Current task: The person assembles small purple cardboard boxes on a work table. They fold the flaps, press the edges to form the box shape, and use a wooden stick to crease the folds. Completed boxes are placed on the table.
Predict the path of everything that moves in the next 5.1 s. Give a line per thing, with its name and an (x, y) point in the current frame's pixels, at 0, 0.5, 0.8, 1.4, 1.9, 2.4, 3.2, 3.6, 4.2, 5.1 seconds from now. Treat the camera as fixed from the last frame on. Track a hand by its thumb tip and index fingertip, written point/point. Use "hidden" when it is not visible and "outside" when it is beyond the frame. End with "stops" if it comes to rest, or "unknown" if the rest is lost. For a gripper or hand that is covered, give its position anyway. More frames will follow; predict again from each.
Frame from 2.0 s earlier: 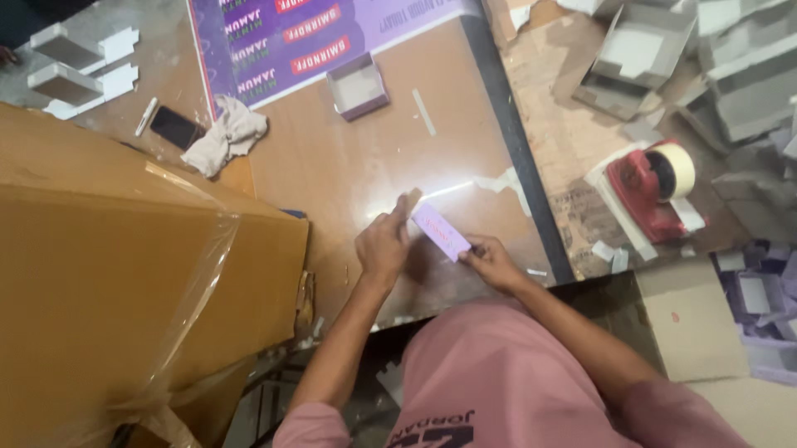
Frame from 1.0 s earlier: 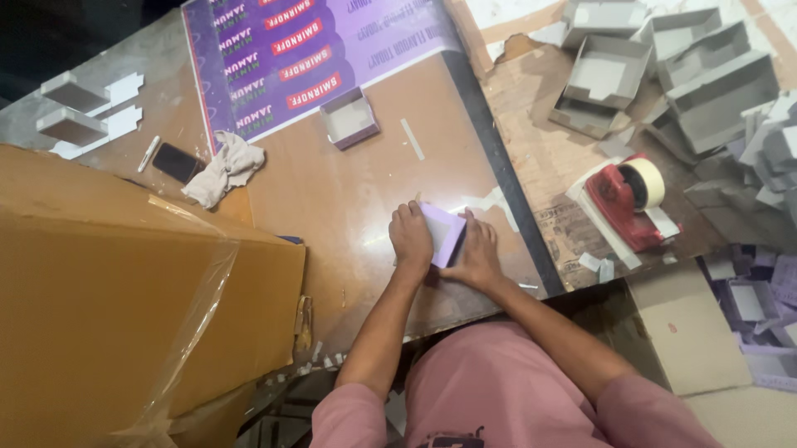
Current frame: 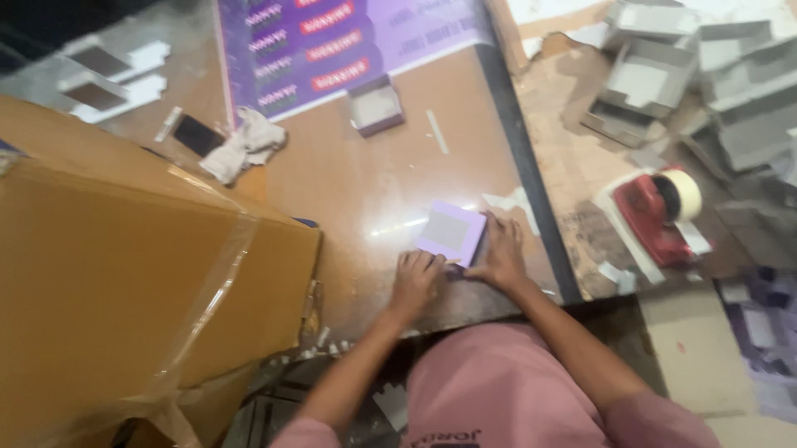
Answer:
flat wooden creasing stick: (430, 261) (458, 258) (459, 253) (419, 239) (408, 255) (384, 251) stops
left hand: (435, 271)/(447, 252) (462, 262)/(463, 242) (463, 262)/(462, 241) (421, 251)/(422, 226) (417, 268)/(416, 246) (453, 255)/(430, 209) (458, 255)/(436, 214) stops
right hand: (462, 273)/(490, 206) (460, 267)/(488, 208) (463, 266)/(489, 205) (467, 269)/(492, 207) (474, 274)/(487, 210) (467, 274)/(481, 216) (465, 259)/(479, 220) (465, 253)/(479, 223) (472, 249)/(477, 222) (468, 250)/(472, 232)

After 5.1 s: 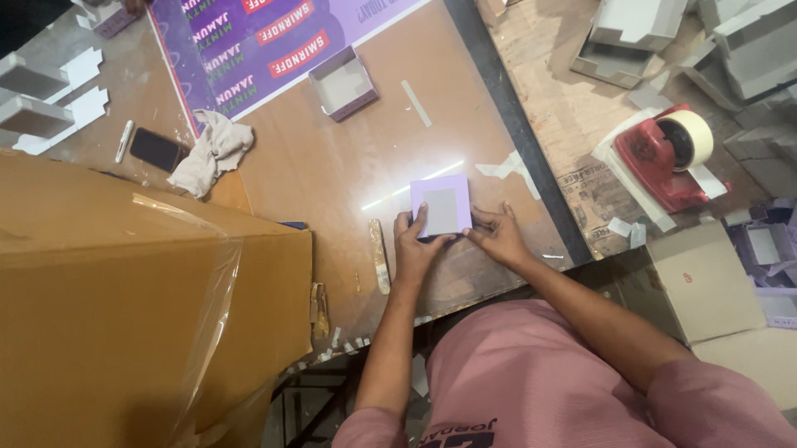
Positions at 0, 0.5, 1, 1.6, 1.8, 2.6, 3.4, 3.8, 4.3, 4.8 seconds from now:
left hand: (453, 238)/(426, 203) (453, 236)/(426, 201) (454, 235)/(426, 202) (454, 236)/(425, 201) (453, 236)/(424, 201) (452, 236)/(424, 201) (433, 238)/(429, 210) stops

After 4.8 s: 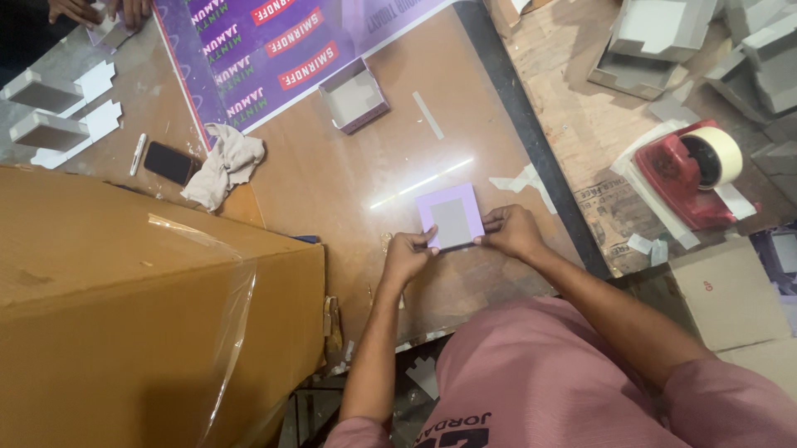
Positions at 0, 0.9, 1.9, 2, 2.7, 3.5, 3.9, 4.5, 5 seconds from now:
small purple cardboard box: hidden (463, 63) (463, 63) (463, 63) (477, 105) (470, 235) (456, 233) (453, 229) (466, 230)
flat wooden creasing stick: (386, 267) (386, 267) (396, 257) (390, 259) (383, 261) (401, 264) (466, 288) (422, 251) (468, 264)
left hand: (437, 249)/(436, 228) (436, 270)/(412, 236) (399, 265)/(381, 253) (399, 265)/(379, 253) (405, 265)/(397, 255) (423, 246)/(418, 220) (463, 281)/(468, 248) (425, 249)/(418, 226) (462, 269)/(472, 240)
right hand: (477, 241)/(484, 226) (481, 227)/(486, 213) (714, 314)/(745, 294) (624, 324)/(632, 300) (446, 142)/(455, 140) (484, 244)/(479, 251) (481, 258)/(474, 255) stops

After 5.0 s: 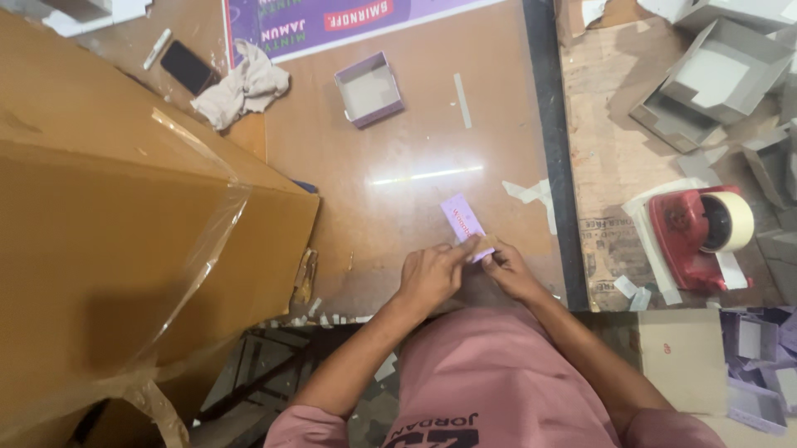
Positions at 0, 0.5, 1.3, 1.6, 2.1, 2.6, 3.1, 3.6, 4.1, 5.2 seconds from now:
small purple cardboard box: (467, 228) (466, 222) (450, 233) (450, 236) (458, 218) (453, 240) (440, 250) (439, 250) (430, 263) (442, 261)
flat wooden creasing stick: (473, 251) (478, 251) (466, 258) (424, 210) (451, 254) (444, 254) (414, 217) (427, 247) (391, 271) (418, 242)
left hand: (457, 260)/(476, 235) (463, 266)/(477, 239) (452, 266)/(466, 238) (419, 221)/(424, 194) (444, 259)/(455, 233) (440, 268)/(450, 242) (410, 232)/(414, 204) (429, 253)/(433, 228) (400, 274)/(392, 255) (418, 249)/(425, 226)
right hand: (480, 258)/(468, 251) (482, 250)/(474, 255) (467, 260)/(461, 255) (467, 259)/(459, 252) (475, 262)/(464, 249) (463, 273)/(452, 256) (455, 278)/(444, 264) (455, 272)/(443, 267) (438, 279)/(426, 271) (450, 282)/(440, 264)

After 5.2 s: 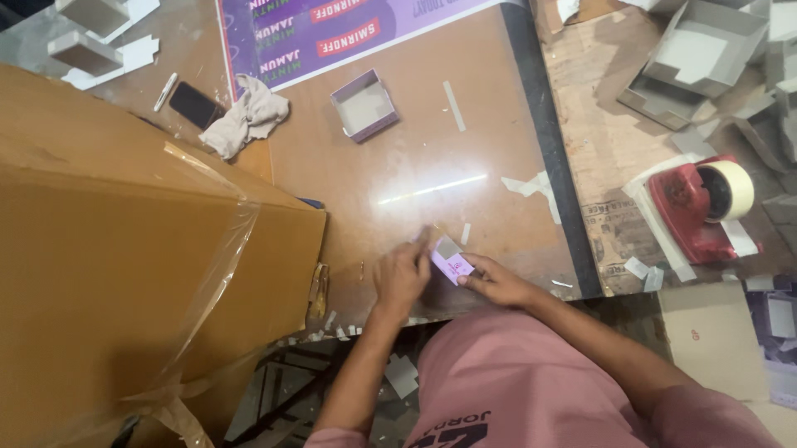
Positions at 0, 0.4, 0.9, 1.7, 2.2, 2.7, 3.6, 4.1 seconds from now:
small purple cardboard box: (451, 261) (463, 229) (471, 227) (472, 225) (467, 216) (466, 223) (470, 222) (486, 231)
flat wooden creasing stick: (426, 245) (427, 253) (438, 188) (457, 196) (467, 235) (446, 259) (410, 245) (432, 277)
left hand: (427, 252)/(431, 229) (421, 260)/(426, 247) (452, 202)/(467, 193) (452, 205)/(458, 186) (487, 240)/(498, 224) (452, 276)/(466, 264) (442, 255)/(446, 224) (460, 238)/(460, 219)
right hand: (462, 283)/(451, 266) (509, 219)/(528, 193) (468, 262)/(499, 204) (462, 277)/(501, 208) (474, 250)/(514, 196) (467, 269)/(503, 206) (484, 262)/(483, 219) (511, 232)/(499, 219)

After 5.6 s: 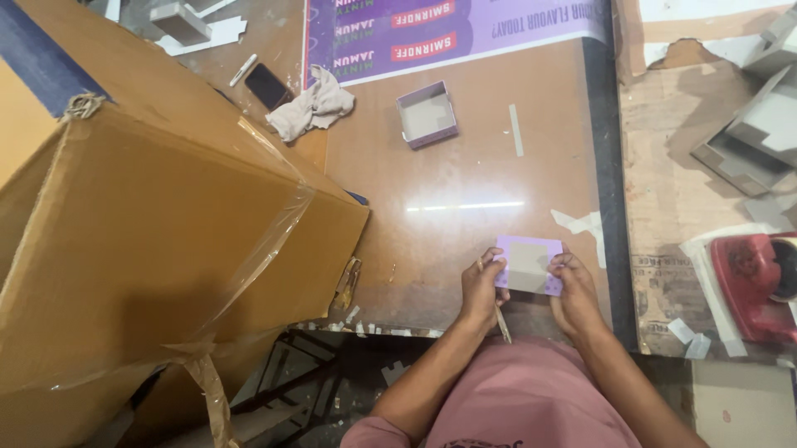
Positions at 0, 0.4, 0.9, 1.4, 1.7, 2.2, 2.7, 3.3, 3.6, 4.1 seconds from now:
small purple cardboard box: (529, 265) (527, 261) (512, 245) (520, 235) (518, 237) (515, 244) (511, 245) (510, 242) (525, 250) (521, 263)
flat wooden creasing stick: (499, 316) (502, 311) (517, 307) (489, 244) (484, 252) (483, 246) (482, 254) (511, 291) (469, 277) (424, 272)
left hand: (501, 263)/(504, 253) (491, 246)/(503, 243) (533, 240)/(513, 215) (490, 240)/(491, 231) (481, 254)/(486, 239) (474, 270)/(488, 239) (477, 270)/(480, 245) (501, 301)/(512, 284) (466, 286)/(469, 272) (500, 246)/(494, 250)
right hand: (552, 268)/(554, 263) (558, 263)/(544, 252) (552, 269)/(560, 247) (523, 274)/(535, 243) (513, 273)/(510, 264) (547, 222)/(537, 209) (533, 259)/(519, 243) (539, 252)/(526, 227) (557, 238)/(557, 235) (535, 242)/(534, 224)

